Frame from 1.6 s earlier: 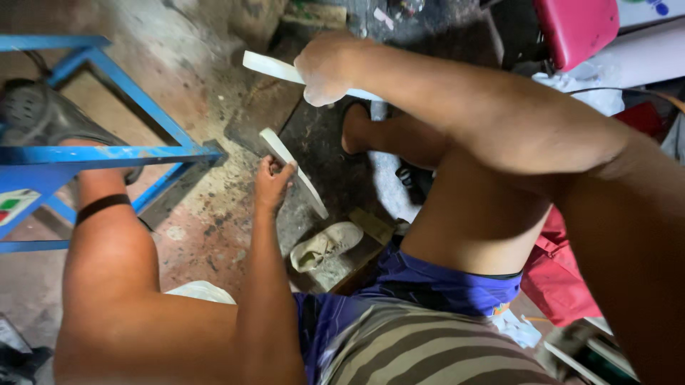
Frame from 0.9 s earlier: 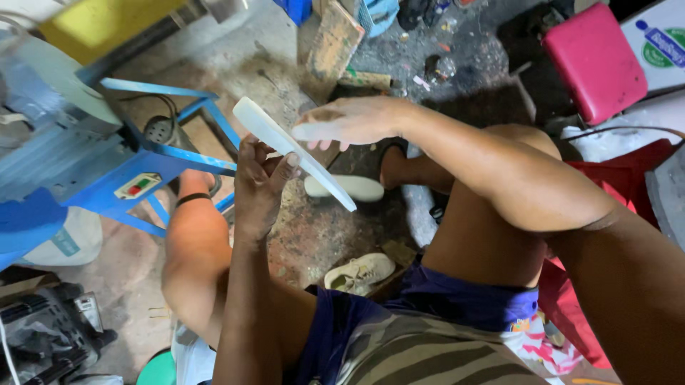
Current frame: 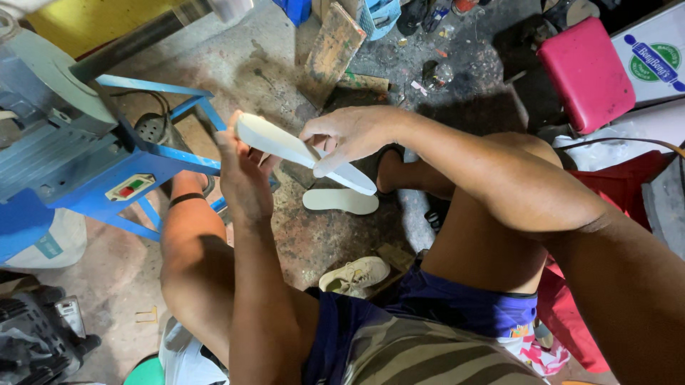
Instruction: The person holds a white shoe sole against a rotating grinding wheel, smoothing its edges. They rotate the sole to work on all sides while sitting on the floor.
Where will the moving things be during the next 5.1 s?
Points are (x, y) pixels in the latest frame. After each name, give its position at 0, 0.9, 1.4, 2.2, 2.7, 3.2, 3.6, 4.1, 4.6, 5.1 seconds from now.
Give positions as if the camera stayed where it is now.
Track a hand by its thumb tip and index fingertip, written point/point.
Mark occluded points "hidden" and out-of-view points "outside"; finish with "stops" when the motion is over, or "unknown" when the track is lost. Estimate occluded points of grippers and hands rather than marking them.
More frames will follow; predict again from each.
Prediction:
white shoe sole: (305, 155) (282, 103) (280, 71) (280, 65) (287, 74) (293, 81) (292, 86) (283, 70) (285, 72) (292, 81)
left hand: (223, 140)/(242, 118) (254, 78)/(277, 73) (246, 33)/(279, 37) (259, 33)/(277, 35) (255, 39)/(279, 35) (255, 43)/(286, 45) (260, 60)/(280, 54) (256, 35)/(276, 38) (255, 30)/(273, 30) (254, 40)/(282, 49)
right hand: (320, 176)/(305, 145) (274, 86)/(278, 108) (267, 39)/(270, 70) (263, 27)/(268, 62) (272, 39)/(273, 70) (282, 57)/(285, 80) (288, 71)/(290, 90) (269, 31)/(273, 67) (268, 32)/(273, 63) (281, 54)/(283, 77)

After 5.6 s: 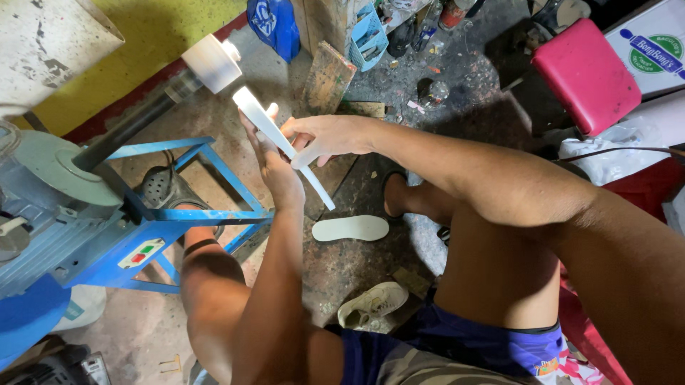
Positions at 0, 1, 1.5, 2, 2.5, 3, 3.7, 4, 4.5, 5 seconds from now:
white shoe sole: (284, 147) (265, 119) (273, 123) (281, 140) (266, 124) (268, 122) (279, 137) (288, 150) (290, 158) (291, 159)
left hand: (259, 136)/(243, 113) (235, 93)/(265, 90) (241, 101)/(265, 96) (252, 123)/(240, 102) (238, 99)/(266, 96) (234, 95)/(270, 91) (249, 124)/(238, 105) (263, 145)/(238, 120) (246, 137)/(235, 126) (213, 141)/(238, 131)
right hand: (292, 163)/(278, 149) (246, 92)/(251, 116) (254, 101)/(262, 126) (275, 130)/(278, 141) (245, 98)/(254, 124) (245, 97)/(252, 121) (273, 131)/(271, 138) (305, 170)/(276, 153) (315, 182)/(285, 154) (318, 184)/(287, 156)

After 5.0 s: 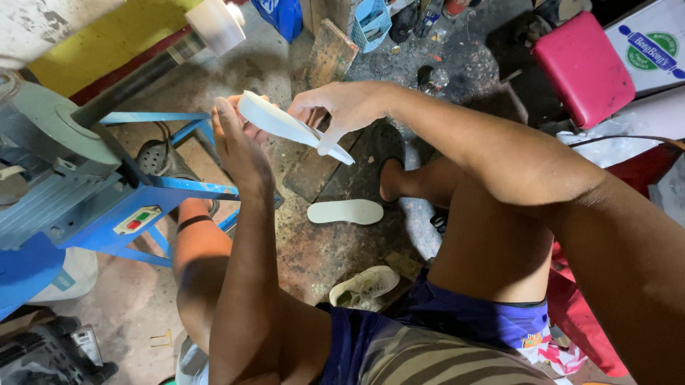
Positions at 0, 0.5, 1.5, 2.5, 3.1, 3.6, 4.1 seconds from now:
white shoe sole: (295, 129) (296, 133) (282, 112) (240, 154) (224, 232) (216, 254) (255, 308)
white shoe sole: (345, 212) (345, 212) (345, 212) (345, 212) (343, 198) (336, 219) (327, 194)
left hand: (218, 104)/(243, 97) (242, 101)/(252, 87) (251, 78)/(238, 61) (195, 120)/(202, 101) (176, 204)/(194, 200) (129, 257)/(166, 228) (171, 260)/(219, 277)
right hand: (322, 156)/(291, 127) (301, 144)/(295, 136) (280, 111)/(275, 113) (294, 162)/(282, 148) (350, 201)/(346, 190) (339, 220)/(339, 211) (336, 185)/(327, 178)

